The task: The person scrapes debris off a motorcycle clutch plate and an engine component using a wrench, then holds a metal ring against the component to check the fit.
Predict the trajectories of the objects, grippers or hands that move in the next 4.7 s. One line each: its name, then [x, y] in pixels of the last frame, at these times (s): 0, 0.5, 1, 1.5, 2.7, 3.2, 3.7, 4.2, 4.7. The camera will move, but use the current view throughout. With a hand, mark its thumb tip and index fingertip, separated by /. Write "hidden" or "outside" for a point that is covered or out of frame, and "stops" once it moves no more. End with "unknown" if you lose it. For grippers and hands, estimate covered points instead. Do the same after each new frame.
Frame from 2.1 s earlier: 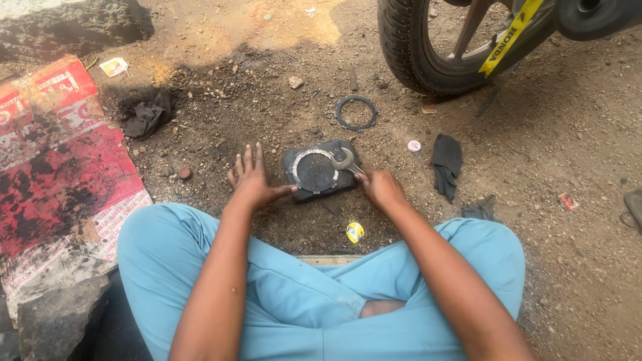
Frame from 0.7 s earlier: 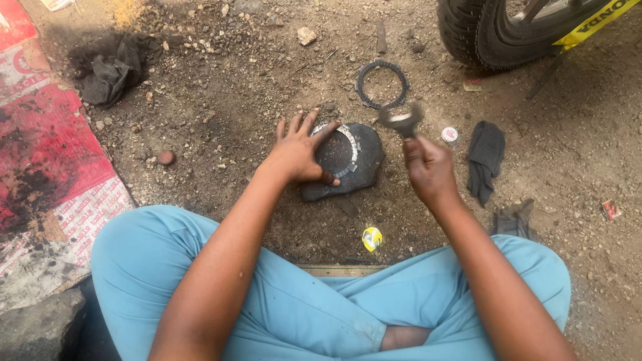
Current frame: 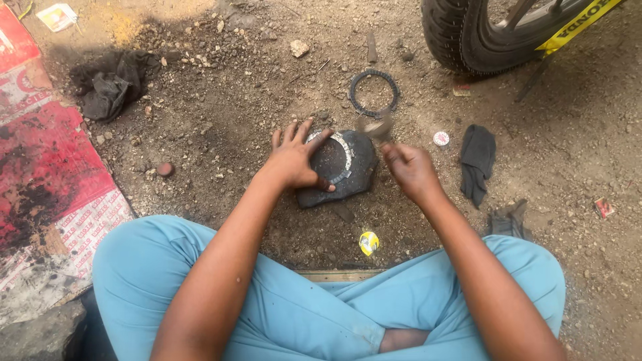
silver double open-ended wrench: [386, 143] [379, 171] [406, 130] [377, 154] [380, 164] [399, 136] [368, 177] [394, 125] [366, 173]
left hand: [330, 193]/[331, 129] [337, 192]/[320, 127] [341, 190]/[331, 129] stops
right hand: [382, 145]/[383, 165] [379, 178]/[390, 185] [406, 135]/[407, 150] [385, 161]/[380, 161] [382, 173]/[384, 173] [398, 142]/[394, 159] [370, 173]/[380, 188] [394, 134]/[395, 154] [386, 160]/[378, 162]

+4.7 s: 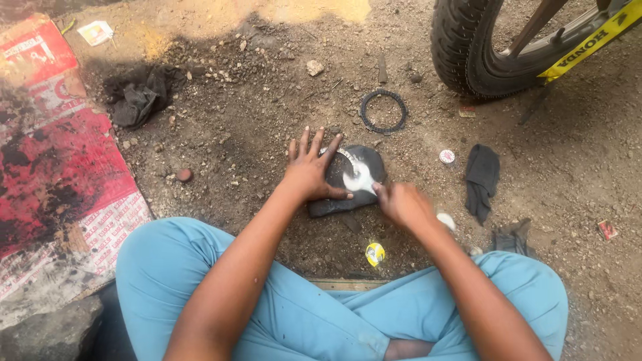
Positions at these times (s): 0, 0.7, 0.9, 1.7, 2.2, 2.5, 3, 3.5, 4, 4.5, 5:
silver double open-ended wrench: [373, 189] [414, 145] [379, 170] [414, 145] [412, 145] [397, 134] [380, 170] [382, 167] [399, 138] [380, 166] [377, 165]
left hand: [348, 202]/[336, 135] [347, 204]/[336, 136] [346, 204]/[339, 134] [353, 201]/[328, 137] [364, 194]/[330, 141] stops
right hand: [392, 177]/[385, 179] [411, 149]/[404, 169] [388, 172]/[394, 182] [411, 163]/[411, 174] [405, 160]/[401, 175] [400, 154]/[396, 164] [384, 176]/[387, 185] [393, 169]/[391, 175] [404, 150]/[401, 163] [389, 181]/[385, 178] [379, 176]/[382, 184]

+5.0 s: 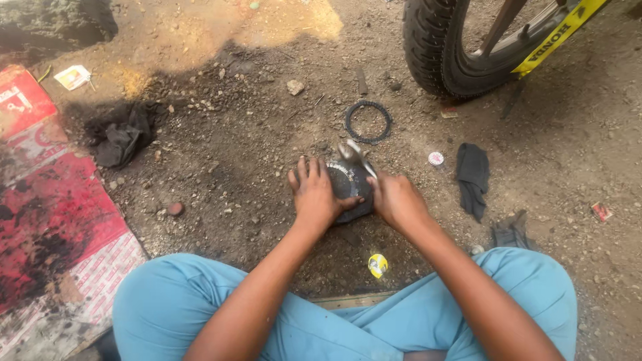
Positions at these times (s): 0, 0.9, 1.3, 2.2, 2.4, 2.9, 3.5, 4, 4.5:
silver double open-ended wrench: [370, 170] [399, 141] [397, 158] [369, 174] [392, 146] [397, 181] [408, 215] [298, 199] [296, 184]
silver clutch plate ring: [333, 185] [335, 181] [335, 182] [332, 178] [334, 179] [338, 184] [355, 231] [355, 231] [349, 194]
left hand: [363, 201]/[320, 156] [364, 198]/[321, 152] [362, 199]/[320, 152] [360, 198]/[318, 151] [363, 197]/[319, 151] [345, 168]/[323, 141] [406, 258]/[381, 213] [310, 212]/[314, 215] [306, 198]/[311, 202]
right hand: [373, 181]/[377, 188] [400, 155]/[401, 154] [393, 164]/[386, 179] [369, 179]/[376, 185] [389, 161]/[393, 172] [399, 178]/[385, 172] [454, 208]/[406, 190] [389, 219]/[388, 195] [362, 205]/[364, 189]

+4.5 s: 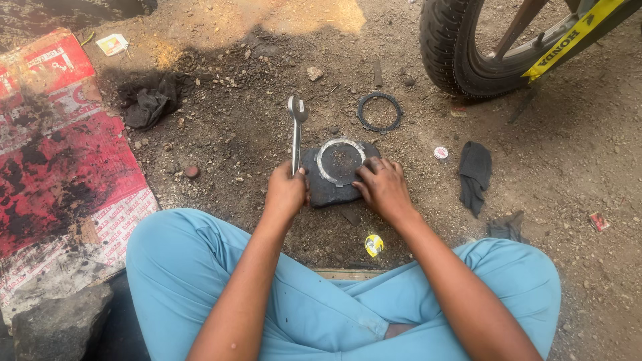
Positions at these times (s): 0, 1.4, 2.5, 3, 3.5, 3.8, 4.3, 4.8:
silver double open-ended wrench: [296, 155] [301, 182] [281, 129] [289, 162] [293, 156] [293, 147] [290, 164] [294, 159]
left hand: [304, 169]/[308, 174] [304, 198]/[307, 201] [279, 141]/[263, 157] [287, 167]/[265, 176] [290, 172]/[265, 187] [290, 163]/[270, 178] [289, 163]/[266, 181] [295, 166]/[287, 179]
right hand: [354, 185]/[357, 171] [339, 186]/[355, 142] [339, 184]/[348, 147] [338, 183]/[356, 139] [339, 185]/[357, 142] [339, 185]/[354, 143] [341, 184]/[352, 137] [340, 191]/[351, 139]

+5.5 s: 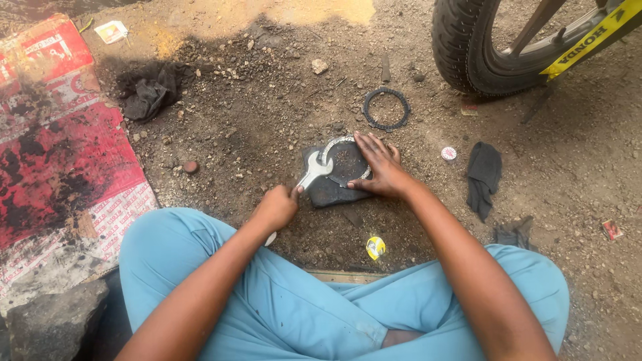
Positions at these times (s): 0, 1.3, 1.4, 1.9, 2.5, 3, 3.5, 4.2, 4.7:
silver double open-ended wrench: [304, 183] [303, 157] [302, 156] [301, 154] [294, 165] [292, 168] [293, 171] [290, 166] [305, 187]
silver clutch plate ring: [346, 161] [327, 164] [330, 165] [337, 162] stops
left hand: [300, 185]/[293, 197] [301, 163]/[296, 172] [299, 161]/[294, 172] [299, 161]/[294, 175] [290, 175]/[285, 184] [294, 186]/[287, 195] [293, 183]/[291, 187] [293, 188]/[290, 186] [302, 191]/[298, 199]
right hand: [348, 189]/[358, 135] [326, 188]/[333, 143] [334, 192]/[335, 144] [329, 191]/[347, 136] [334, 191]/[355, 133] stops

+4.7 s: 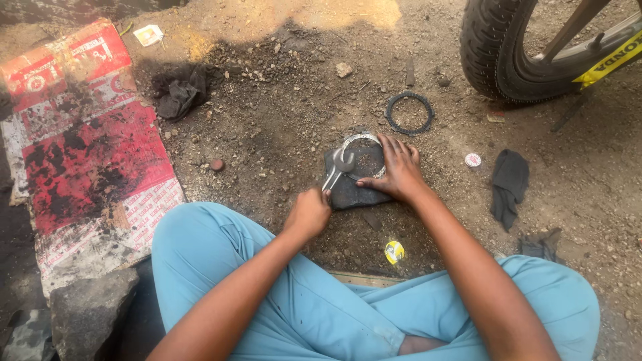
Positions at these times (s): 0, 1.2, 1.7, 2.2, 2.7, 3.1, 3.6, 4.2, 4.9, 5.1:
silver double open-ended wrench: [329, 183] [316, 165] [325, 187] [328, 180] [313, 156] [321, 169] [309, 154] [311, 127] [316, 163] [326, 137]
left hand: [327, 187]/[322, 194] [317, 174]/[314, 184] [324, 189]/[318, 199] [326, 184]/[322, 195] [317, 178]/[315, 181] [324, 189]/[316, 195] [309, 160]/[308, 173] [308, 138]/[313, 151] [312, 168]/[309, 180] [321, 152]/[315, 162]
right hand: [356, 187]/[381, 130] [357, 190]/[380, 134] [357, 191]/[378, 134] [354, 190]/[376, 133] [359, 191]/[382, 134] [358, 190]/[380, 133] [355, 193]/[382, 136] [350, 182]/[387, 135] [347, 175]/[391, 139] [349, 176]/[392, 139]

